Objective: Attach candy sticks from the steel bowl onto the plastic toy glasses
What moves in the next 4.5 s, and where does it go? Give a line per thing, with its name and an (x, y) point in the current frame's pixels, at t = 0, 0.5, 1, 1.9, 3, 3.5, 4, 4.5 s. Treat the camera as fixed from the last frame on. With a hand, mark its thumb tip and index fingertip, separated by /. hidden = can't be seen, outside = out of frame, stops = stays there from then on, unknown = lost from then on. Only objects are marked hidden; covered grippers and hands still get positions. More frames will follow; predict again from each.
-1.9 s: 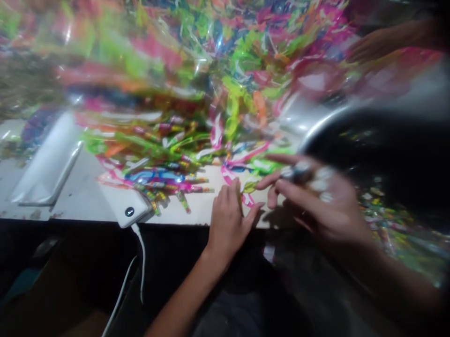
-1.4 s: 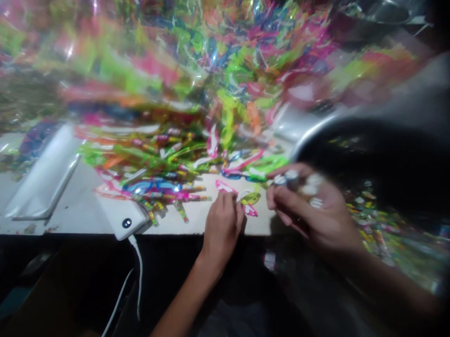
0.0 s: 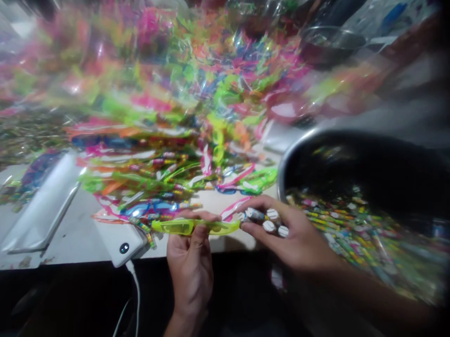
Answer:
yellow-green toy glasses: (195, 227) (194, 233) (203, 213) hidden hidden hidden hidden hidden
pink toy glasses: (236, 208) (236, 208) (236, 208) (239, 213) (194, 245) (197, 246) hidden hidden
pink toy glasses: (237, 178) (237, 178) (237, 178) (237, 178) (237, 178) (237, 178) (237, 178) (207, 171)
bunch of candy sticks: (267, 221) (265, 225) (266, 225) (284, 213) (276, 228) (275, 229) (290, 196) (282, 198)
left hand: (206, 218)/(196, 215) (211, 223)/(199, 227) (221, 220)/(220, 224) (227, 230)/(235, 210) (224, 234)/(203, 237) (229, 233)/(210, 235) (168, 152)/(160, 135) (227, 181)/(224, 177)
right hand: (240, 222)/(238, 212) (239, 226)/(237, 217) (242, 224)/(239, 216) (256, 208)/(245, 186) (246, 228)/(240, 221) (246, 224)/(243, 227) (278, 186)/(256, 182) (267, 194)/(253, 181)

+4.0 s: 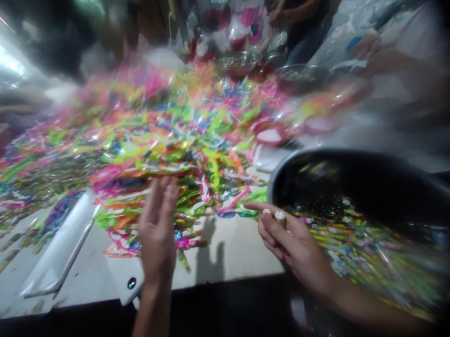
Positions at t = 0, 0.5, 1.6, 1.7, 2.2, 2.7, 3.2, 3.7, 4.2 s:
pink toy glasses: (234, 201) (205, 197) (211, 252) (211, 256) (230, 258) (226, 264) (222, 260) (152, 186) hidden
bunch of candy sticks: (274, 216) (268, 218) (259, 238) (259, 238) (259, 242) (255, 251) (256, 250) (276, 230) (284, 215)
left hand: (169, 189)/(163, 175) (222, 206)/(220, 202) (219, 261)/(215, 238) (218, 264)/(214, 240) (232, 268)/(239, 252) (234, 266)/(237, 252) (228, 260)/(231, 247) (169, 194)/(178, 186) (249, 230)/(256, 212)
right hand: (260, 209)/(246, 205) (253, 216)/(244, 204) (237, 237)/(232, 229) (237, 238)/(233, 230) (240, 244)/(235, 237) (246, 255)/(232, 247) (245, 247)/(230, 243) (248, 222)/(242, 215) (268, 203)/(261, 192)

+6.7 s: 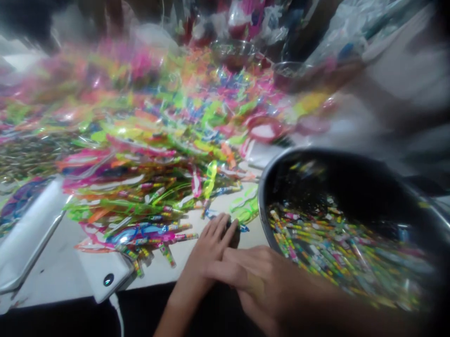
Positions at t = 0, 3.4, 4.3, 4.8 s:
green toy glasses: (245, 199) (245, 199) (241, 208) (212, 267)
pair of candy sticks: hidden hidden (310, 220) (233, 254)
right hand: (236, 295)/(202, 276) (281, 227)/(283, 234) (292, 222)/(292, 233) (223, 259)/(221, 251)

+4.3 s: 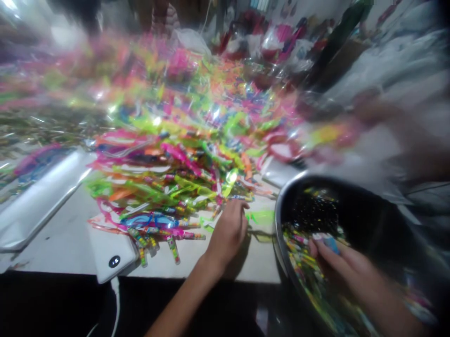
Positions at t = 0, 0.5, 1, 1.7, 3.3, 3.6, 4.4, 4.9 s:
green toy glasses: (256, 217) (227, 269) (244, 315) (202, 280) (233, 257) (233, 253) (178, 249) (184, 240)
green toy glasses: (210, 226) (210, 226) (210, 226) (210, 226) (217, 234) (212, 231) (205, 257) (208, 254)
pair of candy sticks: (326, 243) (250, 260) (252, 262) (247, 264) (286, 233) (292, 232) (251, 249) (254, 256)
left hand: (240, 216)/(247, 215) (181, 214)/(185, 207) (239, 289)/(245, 297) (222, 279)/(228, 267) (216, 261)/(238, 236) (220, 248)/(234, 242) (175, 236)/(173, 234) (177, 225)/(178, 235)
right hand: (309, 242)/(304, 254) (242, 262)/(235, 255) (239, 257)/(241, 269) (239, 267)/(227, 257) (268, 227)/(259, 229) (276, 223)/(263, 230) (254, 252)/(237, 239) (257, 254)/(234, 255)

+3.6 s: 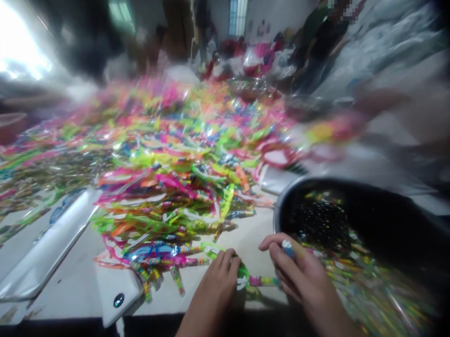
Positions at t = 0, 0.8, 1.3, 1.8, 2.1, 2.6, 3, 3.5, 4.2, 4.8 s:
green toy glasses: (240, 275) (162, 283) (167, 274) (161, 294) (162, 311) outside outside (182, 304) outside (164, 328)
green toy glasses: (217, 253) (199, 289) (203, 285) (206, 294) (209, 306) (210, 261) (205, 249) (216, 240) (174, 245) (182, 244)
pair of candy sticks: (288, 248) (247, 272) (249, 281) (254, 286) (261, 297) hidden hidden hidden hidden hidden
left hand: (226, 270)/(241, 263) (160, 270)/(161, 268) (159, 259)/(167, 268) (164, 290)/(177, 289) (157, 329)/(178, 306) (140, 330)/(144, 313) (161, 305)/(167, 281) (171, 287)/(177, 267) (159, 310)/(173, 300) (157, 304)/(167, 289)
right hand: (268, 241)/(261, 249) (249, 276)/(233, 263) (250, 279)/(229, 282) (247, 288)/(236, 292) (249, 297)/(241, 311) (238, 260)/(231, 248) (225, 256)/(218, 242) (237, 247)/(236, 245) (191, 252)/(187, 239) (202, 245)/(192, 229)

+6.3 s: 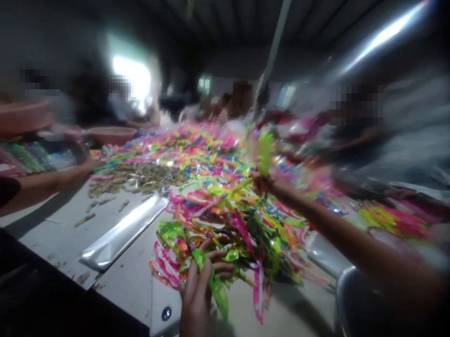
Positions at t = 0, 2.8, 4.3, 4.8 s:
yellow-green toy glasses: (264, 154) outside hidden hidden
left hand: (210, 257)/(207, 242) outside unknown
right hand: (250, 173)/(253, 183) (306, 246)/(294, 239) outside outside

